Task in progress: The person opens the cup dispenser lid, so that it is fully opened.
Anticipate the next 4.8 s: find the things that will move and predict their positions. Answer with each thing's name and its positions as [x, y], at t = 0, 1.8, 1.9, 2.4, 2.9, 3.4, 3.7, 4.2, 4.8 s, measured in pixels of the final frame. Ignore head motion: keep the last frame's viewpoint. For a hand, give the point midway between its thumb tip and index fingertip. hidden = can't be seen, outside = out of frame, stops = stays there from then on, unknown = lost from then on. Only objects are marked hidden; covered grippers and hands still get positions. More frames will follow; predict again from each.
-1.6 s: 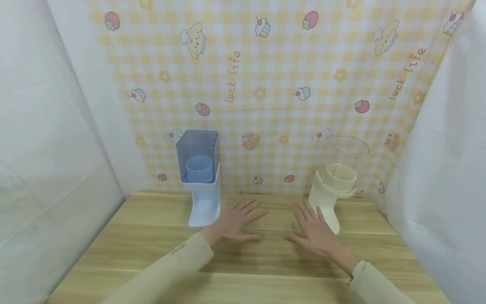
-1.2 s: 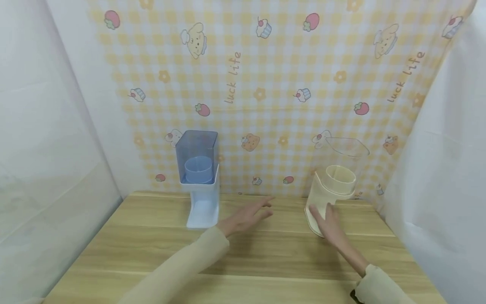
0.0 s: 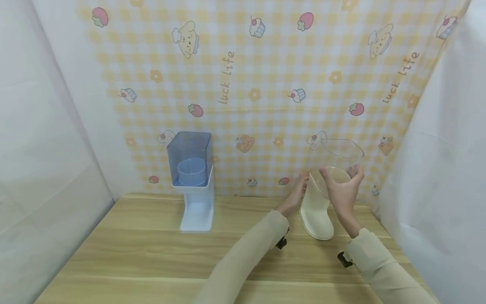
cream cup dispenser stand: [318, 199] [297, 231] [293, 233] [275, 250] [272, 251] stops
clear plastic dispenser lid: [336, 160] [314, 185] [307, 187] [284, 198] stops
left hand: [307, 177] [278, 225] [273, 223] [262, 233] [263, 238] stops
right hand: [341, 166] [315, 193] [309, 197] [286, 214] [292, 202] [287, 198] stops

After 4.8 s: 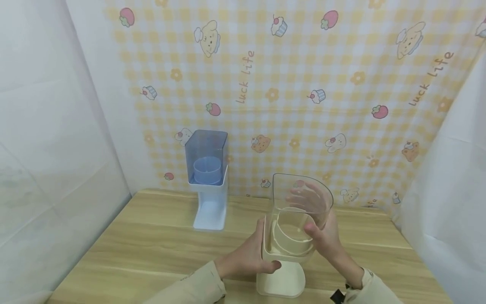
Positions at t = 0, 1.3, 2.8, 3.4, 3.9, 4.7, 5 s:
clear plastic dispenser lid: [299, 200] [302, 201] [300, 201] [348, 187] [363, 187] [358, 208] [355, 209]
right hand: [304, 201] [307, 204] [305, 205] [359, 178] [372, 185] [366, 203] [362, 204]

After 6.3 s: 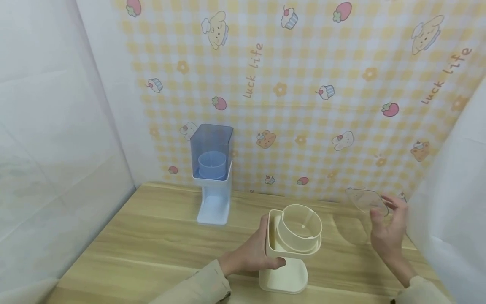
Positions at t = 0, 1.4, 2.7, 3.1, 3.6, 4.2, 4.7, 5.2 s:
cream cup dispenser stand: [290, 252] [288, 253] [307, 232] [318, 216] [324, 209] [324, 209] [320, 207] [320, 207]
left hand: [281, 239] [260, 225] [284, 194] [302, 182] [308, 177] [305, 180] [279, 193] [256, 210]
right hand: [377, 200] [303, 201] [324, 204] unknown

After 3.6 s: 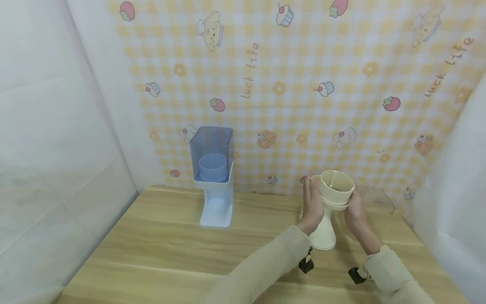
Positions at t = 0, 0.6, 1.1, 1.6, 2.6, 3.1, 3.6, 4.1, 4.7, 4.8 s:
light blue cup dispenser stand: [216, 192] [216, 192] [216, 192] [216, 192] [216, 192] [216, 192] [214, 193] [218, 201] [220, 214] [221, 216]
smoky blue square dispenser lid: [212, 149] [212, 149] [212, 149] [212, 149] [212, 149] [212, 149] [212, 151] [215, 156] [217, 164] [217, 165]
left hand: [310, 176] [307, 179] [282, 193] [259, 211] unknown

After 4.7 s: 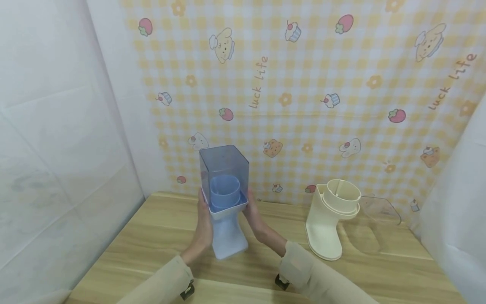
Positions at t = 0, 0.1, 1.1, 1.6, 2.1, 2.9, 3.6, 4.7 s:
light blue cup dispenser stand: [227, 221] [227, 223] [230, 243] [233, 243] [236, 266] [237, 282] stops
smoky blue square dispenser lid: [225, 171] [225, 172] [229, 187] [232, 189] [232, 207] [234, 220] [236, 220] [245, 211]
left hand: [197, 196] [198, 196] [206, 213] unknown

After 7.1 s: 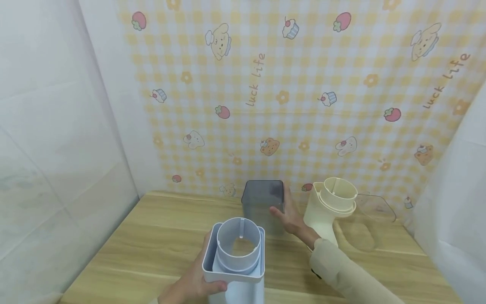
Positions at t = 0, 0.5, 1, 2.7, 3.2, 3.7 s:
light blue cup dispenser stand: [235, 278] [236, 278] [235, 278] [230, 279] [224, 272] [220, 269]
left hand: [221, 257] [221, 257] [221, 256] [197, 284] unknown
right hand: [274, 192] [268, 196] [270, 199] [234, 206] [237, 217] [241, 225]

